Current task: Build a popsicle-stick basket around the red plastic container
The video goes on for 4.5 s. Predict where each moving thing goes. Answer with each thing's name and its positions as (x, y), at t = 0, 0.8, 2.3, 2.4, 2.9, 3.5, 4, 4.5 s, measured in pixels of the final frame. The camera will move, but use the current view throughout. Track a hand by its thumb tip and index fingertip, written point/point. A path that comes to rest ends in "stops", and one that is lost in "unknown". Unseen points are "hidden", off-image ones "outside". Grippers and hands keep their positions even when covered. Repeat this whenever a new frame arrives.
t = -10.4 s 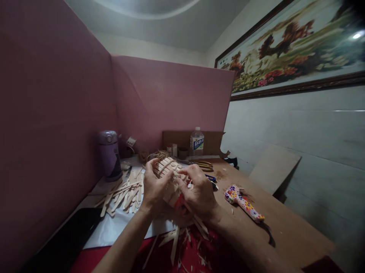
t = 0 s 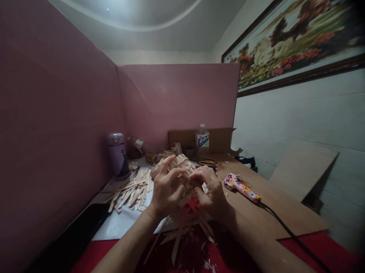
left hand: (182, 182)/(187, 173) (184, 181)/(188, 179) (188, 179)/(188, 181) (188, 179)/(188, 181) (187, 180)/(188, 181) (186, 179)/(187, 179) (180, 175)/(187, 174) (188, 180)/(188, 179)

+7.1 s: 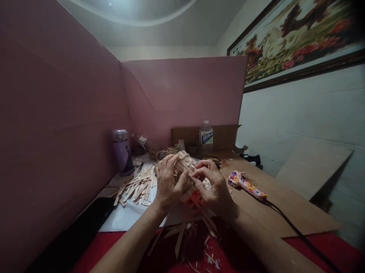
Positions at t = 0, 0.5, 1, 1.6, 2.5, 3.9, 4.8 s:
right hand: (195, 177)/(194, 179) (195, 178)/(194, 180) (195, 176)/(193, 179) (201, 172)/(198, 174) (200, 172)/(198, 177) (195, 174)/(198, 179) (195, 174)/(198, 178)

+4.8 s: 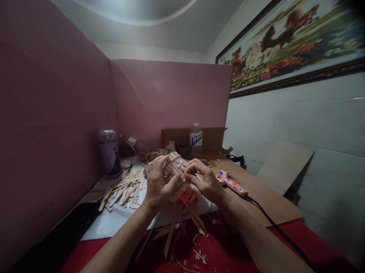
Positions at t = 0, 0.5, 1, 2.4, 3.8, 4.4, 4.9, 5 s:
right hand: (185, 175)/(187, 178) (184, 175)/(186, 179) (188, 174)/(187, 178) (185, 181)/(180, 181) (185, 180)/(180, 181) (191, 175)/(188, 176) stops

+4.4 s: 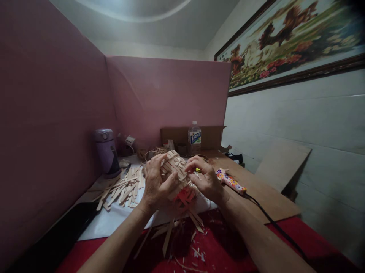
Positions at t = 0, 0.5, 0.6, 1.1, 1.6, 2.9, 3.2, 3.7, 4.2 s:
left hand: (174, 171)/(169, 156) (175, 172)/(168, 156) (175, 172)/(169, 156) (177, 173)/(171, 156) (179, 174)/(174, 157) (176, 172)/(173, 158) (177, 172)/(174, 158) (175, 172)/(174, 158) (178, 173)/(178, 159)

